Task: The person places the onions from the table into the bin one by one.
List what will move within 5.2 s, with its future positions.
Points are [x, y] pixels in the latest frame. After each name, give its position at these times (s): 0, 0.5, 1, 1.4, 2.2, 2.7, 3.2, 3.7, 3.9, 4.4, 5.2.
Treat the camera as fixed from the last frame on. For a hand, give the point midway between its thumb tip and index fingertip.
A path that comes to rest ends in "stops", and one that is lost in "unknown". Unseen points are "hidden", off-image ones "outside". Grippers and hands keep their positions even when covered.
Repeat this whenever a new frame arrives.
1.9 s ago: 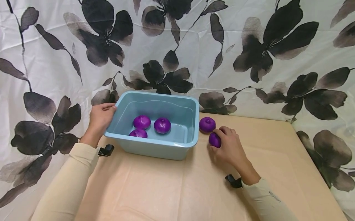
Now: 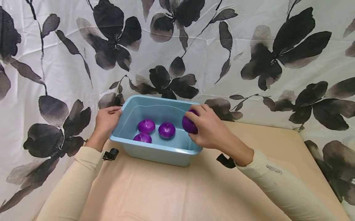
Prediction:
purple onion: [191, 122] [175, 120] [168, 121] [159, 124] [152, 133] [152, 139] [159, 143] stops
right hand: [190, 126] [175, 125] [168, 127] [159, 128] [155, 135] [154, 139] [153, 139] [168, 115] [182, 109] [207, 104] [218, 124]

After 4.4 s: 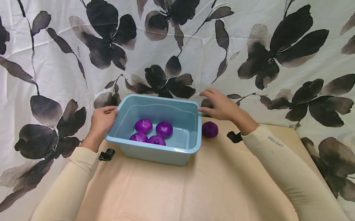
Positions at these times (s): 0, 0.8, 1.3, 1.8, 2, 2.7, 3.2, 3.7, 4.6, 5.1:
purple onion: [210, 130] [210, 130] [209, 131] [210, 129] [210, 129] [215, 125] [213, 125] [206, 121] [175, 127] [172, 132]
right hand: [203, 103] [215, 123] [211, 130] [211, 129] [212, 128] [215, 124] [214, 120] [208, 114] [182, 123] [180, 128]

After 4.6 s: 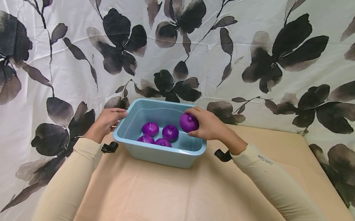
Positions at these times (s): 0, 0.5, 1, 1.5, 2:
purple onion: [189, 122] [186, 128] [186, 132] [185, 133] [183, 134]
right hand: [190, 124] [188, 129] [188, 133] [187, 135] [186, 135]

